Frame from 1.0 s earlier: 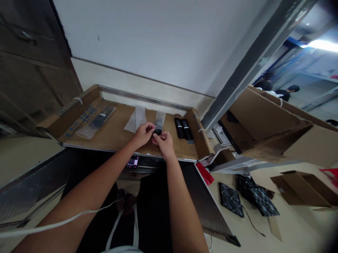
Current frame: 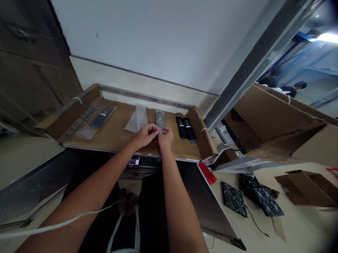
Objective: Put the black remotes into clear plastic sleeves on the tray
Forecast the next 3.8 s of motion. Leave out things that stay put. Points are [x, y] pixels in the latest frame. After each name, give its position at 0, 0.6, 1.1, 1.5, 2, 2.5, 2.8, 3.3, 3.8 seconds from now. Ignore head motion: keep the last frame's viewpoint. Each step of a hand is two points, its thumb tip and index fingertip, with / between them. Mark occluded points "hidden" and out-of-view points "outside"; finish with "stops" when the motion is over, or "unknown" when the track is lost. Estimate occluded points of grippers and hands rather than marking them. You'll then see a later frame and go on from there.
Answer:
black remote control: [160, 122] [162, 124] [161, 121] [156, 127] [153, 125] [129, 113] [117, 107] [107, 115] [107, 115]
clear plastic sleeve: [160, 123] [162, 127] [161, 128] [157, 132] [154, 132] [147, 130] [113, 116] [106, 119] [104, 120]
left hand: [158, 132]/[158, 131] [157, 124]/[158, 130] [166, 121]/[167, 121] [159, 119]/[161, 122] [154, 116]/[159, 118] unknown
right hand: [159, 133]/[163, 128] [163, 131]/[164, 126] [165, 147]/[169, 137] [156, 141]/[158, 149] [153, 144]/[149, 147] [155, 144]/[151, 147] [170, 135]/[170, 138] [175, 133]/[175, 133] [175, 132]/[174, 134]

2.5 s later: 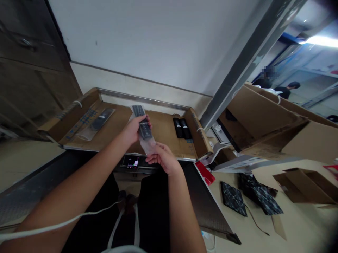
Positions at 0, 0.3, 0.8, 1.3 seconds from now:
black remote control: [128, 115] [116, 110] [107, 117] [106, 118]
clear plastic sleeve: [144, 130] [112, 118] [105, 121] [104, 122]
right hand: [152, 143]/[149, 146] [167, 135]/[167, 138] [172, 133]/[172, 134] [172, 133]/[171, 134]

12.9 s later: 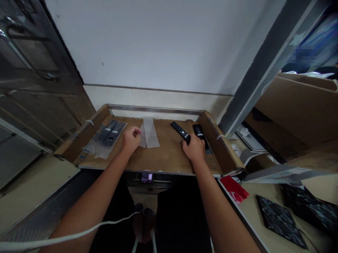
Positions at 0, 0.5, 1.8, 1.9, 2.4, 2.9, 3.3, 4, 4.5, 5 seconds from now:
black remote control: [182, 132] [182, 132] [182, 131] [182, 131] [182, 131] [181, 132] [182, 132] [178, 149] stops
clear plastic sleeve: [151, 133] [151, 133] [151, 133] [151, 133] [150, 132] [150, 131] [150, 131] [154, 127] stops
left hand: [136, 136]/[140, 134] [136, 137]/[139, 136] [155, 147]/[155, 147] [154, 146]/[155, 147] [153, 146]/[155, 146] [152, 143]/[153, 144] [152, 143]/[153, 144] [165, 138]/[168, 136] [165, 134]/[166, 134] [167, 136]/[169, 137]
right hand: [185, 140]/[188, 138] [185, 140]/[188, 138] [186, 140]/[188, 138] [186, 140]/[188, 138] [185, 140]/[188, 139] [185, 141]/[188, 138] [183, 139]/[185, 139] [180, 152]/[181, 156] [178, 154]/[180, 156] [176, 152]/[178, 155]

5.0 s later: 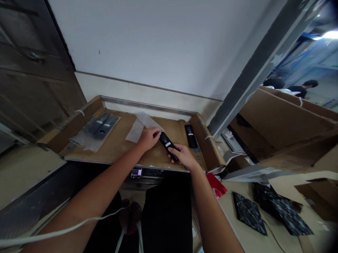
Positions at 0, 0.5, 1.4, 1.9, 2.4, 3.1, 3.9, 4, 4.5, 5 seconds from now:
black remote control: [168, 145] [164, 140] [164, 135] [162, 133] [160, 130] [155, 127] [158, 127] [158, 121] [153, 117] [119, 125]
clear plastic sleeve: [149, 122] [155, 124] [162, 126] [161, 125] [159, 127] [156, 128] [159, 133] [160, 128] [156, 124] [117, 132]
left hand: [160, 133]/[162, 134] [162, 136]/[163, 137] [161, 139]/[163, 140] [156, 134]/[158, 134] [159, 136]/[158, 136] [159, 138]/[157, 137] [163, 127]/[163, 128] [163, 123]/[163, 123] [159, 117]/[160, 117] [127, 127]/[121, 127]
right hand: [168, 148]/[170, 151] [163, 143]/[166, 135] [171, 136]/[170, 139] [161, 141]/[166, 138] [162, 135]/[166, 136] [163, 138]/[163, 136] [164, 149]/[169, 141] [162, 146]/[164, 143] [159, 148]/[159, 149] [162, 144]/[162, 145]

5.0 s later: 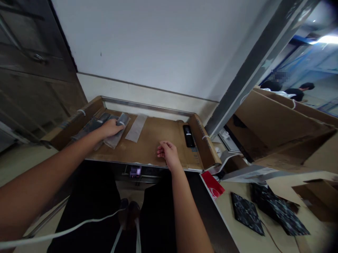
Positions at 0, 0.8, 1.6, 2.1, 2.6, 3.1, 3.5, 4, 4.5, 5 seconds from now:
black remote control: [119, 124] [116, 125] [113, 129] stops
clear plastic sleeve: [117, 131] [113, 133] stops
black remote control: [189, 136] [188, 135] [174, 131] [174, 129] [161, 136] stops
clear plastic sleeve: [136, 128] [136, 128] [139, 128] [141, 125] [140, 121] stops
left hand: [127, 126]/[121, 126] [122, 130]/[113, 128] [135, 142]/[137, 139] [149, 135]/[148, 137] [150, 130]/[151, 131] [150, 128]/[151, 128] [148, 126]/[149, 125] [148, 126]/[149, 125] [148, 127]/[149, 127] [146, 131]/[148, 129]
right hand: [160, 143]/[161, 144] [179, 141]/[183, 136] [176, 139]/[178, 131] [174, 134]/[179, 132] [164, 138]/[164, 137] [164, 137]/[163, 137] [163, 138]/[163, 138] stops

